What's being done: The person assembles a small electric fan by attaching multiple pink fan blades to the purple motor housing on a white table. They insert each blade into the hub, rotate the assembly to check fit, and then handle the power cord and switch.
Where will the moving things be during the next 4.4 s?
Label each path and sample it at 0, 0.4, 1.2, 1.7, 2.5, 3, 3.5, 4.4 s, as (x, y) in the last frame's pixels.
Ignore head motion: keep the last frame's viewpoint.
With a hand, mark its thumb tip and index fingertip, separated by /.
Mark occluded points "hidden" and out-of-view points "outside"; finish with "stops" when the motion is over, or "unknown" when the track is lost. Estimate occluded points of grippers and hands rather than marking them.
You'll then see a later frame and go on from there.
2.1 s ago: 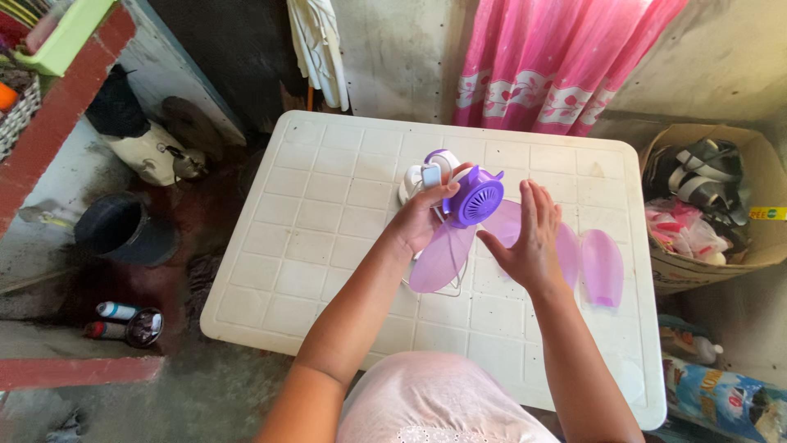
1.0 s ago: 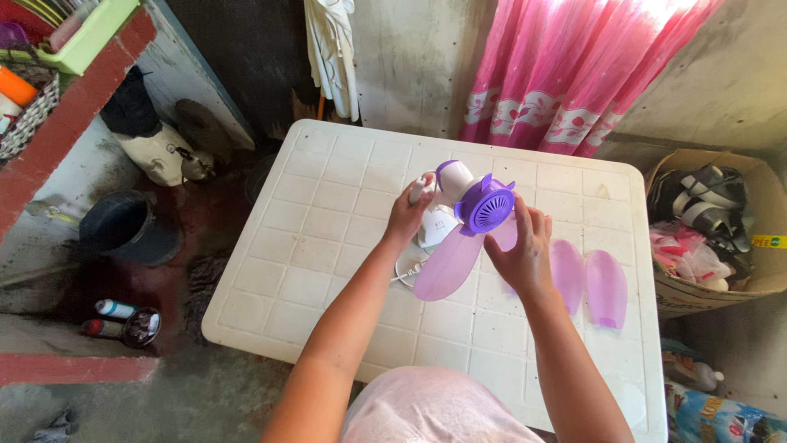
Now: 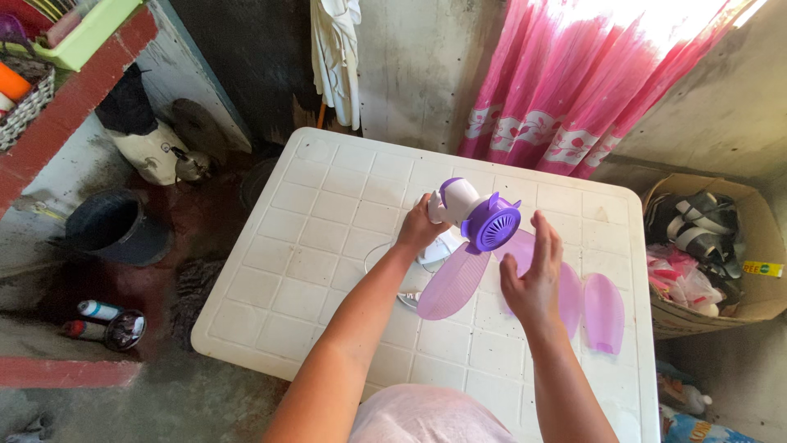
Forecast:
small white and purple electric fan: (467, 218) (471, 221) (479, 218) (484, 221) (486, 220) (484, 212) stops
left hand: (453, 221)/(439, 199) (451, 228)/(434, 213) (452, 230)/(438, 217) (452, 230)/(437, 218) (455, 233)/(436, 209) (454, 238)/(432, 222) (467, 259)/(442, 242) (464, 261)/(444, 243)
right hand: (509, 255)/(539, 211) (493, 236)/(536, 197) (487, 239)/(535, 200) (495, 247)/(545, 216) (509, 245)/(542, 218) (522, 219)/(537, 192) (527, 210)/(531, 188) (521, 203)/(515, 196)

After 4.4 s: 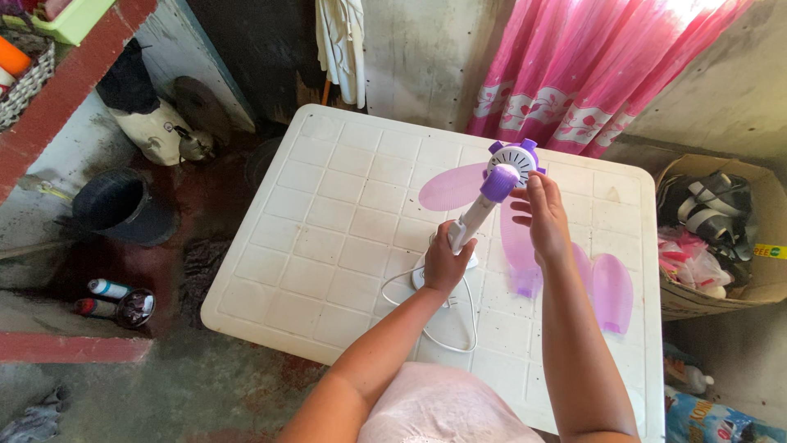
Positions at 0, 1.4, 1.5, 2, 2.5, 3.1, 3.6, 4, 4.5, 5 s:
right hand: (536, 181)/(528, 174) (536, 154)/(539, 152) (552, 145)/(565, 142) (522, 162)/(529, 149) (519, 161)/(531, 142) (526, 145)/(554, 128) (494, 170)/(496, 157) (484, 181)/(493, 161) (463, 207)/(488, 167) (458, 212)/(485, 172)

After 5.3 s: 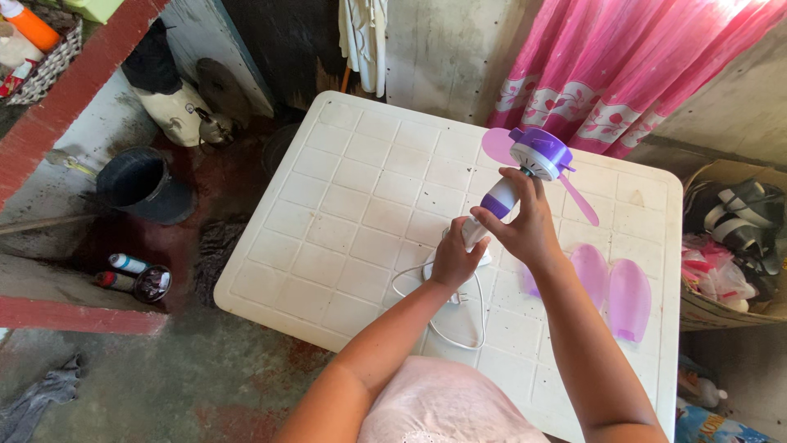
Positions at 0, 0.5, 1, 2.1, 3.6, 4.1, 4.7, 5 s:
small white and purple electric fan: (503, 197) (504, 190) (506, 189) (506, 190) (506, 206) (513, 207) (511, 178) (508, 178)
left hand: (487, 240)/(468, 221) (482, 230)/(467, 206) (479, 216)/(474, 194) (480, 211)/(476, 184) (475, 210)/(480, 177) (484, 206)/(481, 174) (498, 184)/(497, 162) (499, 181)/(496, 170)
right hand: (475, 214)/(505, 171) (484, 213)/(515, 162) (484, 212)/(528, 160) (470, 216)/(509, 172) (539, 248)/(537, 237) (531, 255)/(527, 245) (540, 222)/(534, 206) (530, 218)/(534, 198)

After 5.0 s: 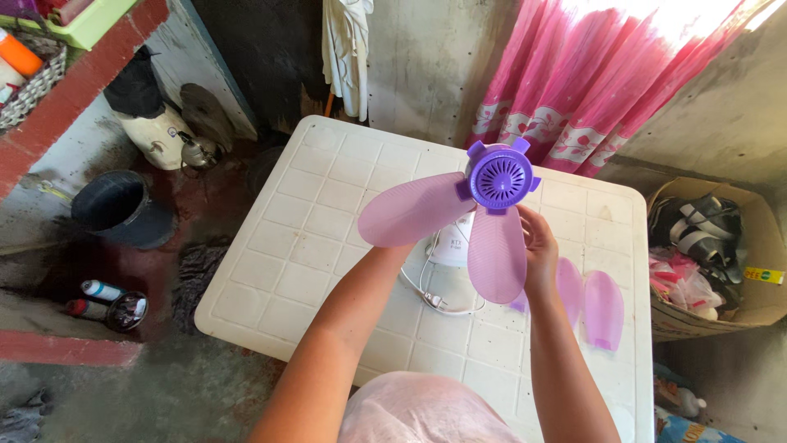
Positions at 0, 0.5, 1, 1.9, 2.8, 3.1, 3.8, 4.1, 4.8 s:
small white and purple electric fan: (486, 190) (480, 177) (493, 195) (503, 205) (490, 206) (495, 204) (491, 215) (488, 218) (486, 233)
left hand: (478, 193)/(475, 183) (469, 203)/(460, 166) (486, 216)/(475, 194) (385, 187)/(371, 154) (530, 199)/(489, 157) (524, 194)/(489, 150) (494, 220)/(484, 171) (489, 231)/(478, 182) (481, 243)/(479, 202)
right hand: (507, 226)/(511, 208) (534, 227)/(522, 213) (475, 229)/(476, 214) (487, 233)/(500, 217) (460, 224)/(469, 210) (459, 233)/(466, 230) (478, 205)/(470, 195) (470, 208)/(463, 193) (456, 235)/(452, 221)

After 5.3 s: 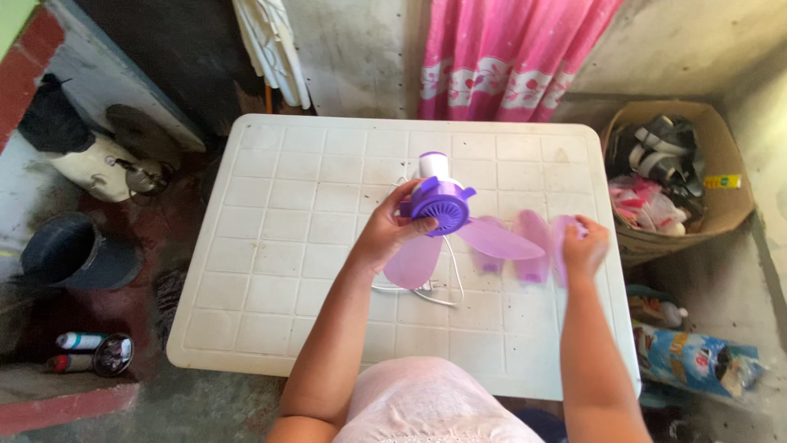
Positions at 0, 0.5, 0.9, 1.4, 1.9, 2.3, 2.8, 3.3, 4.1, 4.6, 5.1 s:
translucent pink fan blade: (564, 249) (568, 249) (578, 229) (563, 139) (530, 154) (527, 157) (526, 169) (511, 165) (506, 156) (504, 157) (521, 153)
right hand: (568, 222)/(577, 214) (572, 247)/(586, 242) (585, 225)/(589, 222) (566, 153)/(578, 140) (545, 160)/(550, 145) (541, 161)/(546, 147) (564, 147)/(628, 107) (521, 133)/(594, 95) (513, 123)/(582, 83) (510, 126)/(578, 84) (559, 129)/(606, 99)

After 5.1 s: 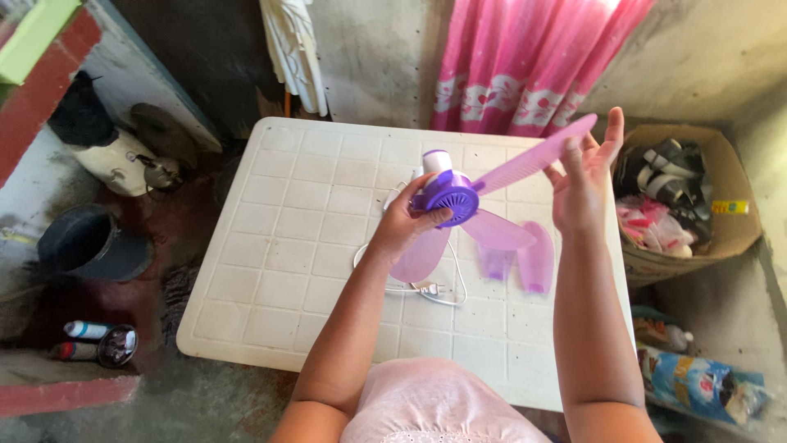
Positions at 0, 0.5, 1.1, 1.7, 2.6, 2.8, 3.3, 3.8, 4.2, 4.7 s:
translucent pink fan blade: (535, 156) (539, 160) (539, 174) (538, 181) (541, 184) (539, 185) (539, 187) (546, 186) (546, 185) (545, 194)
translucent pink fan blade: (534, 258) (534, 258) (536, 257) (635, 176) (485, 109) (479, 114) stops
right hand: (570, 142)/(616, 116) (548, 240)/(559, 235) (546, 247)/(549, 244) (654, 179)/(657, 174) (518, 101)/(516, 97) (512, 105)/(510, 101) (488, 106)/(553, 52) (449, 122)/(532, 53) (445, 129)/(527, 56) (450, 127)/(531, 63)

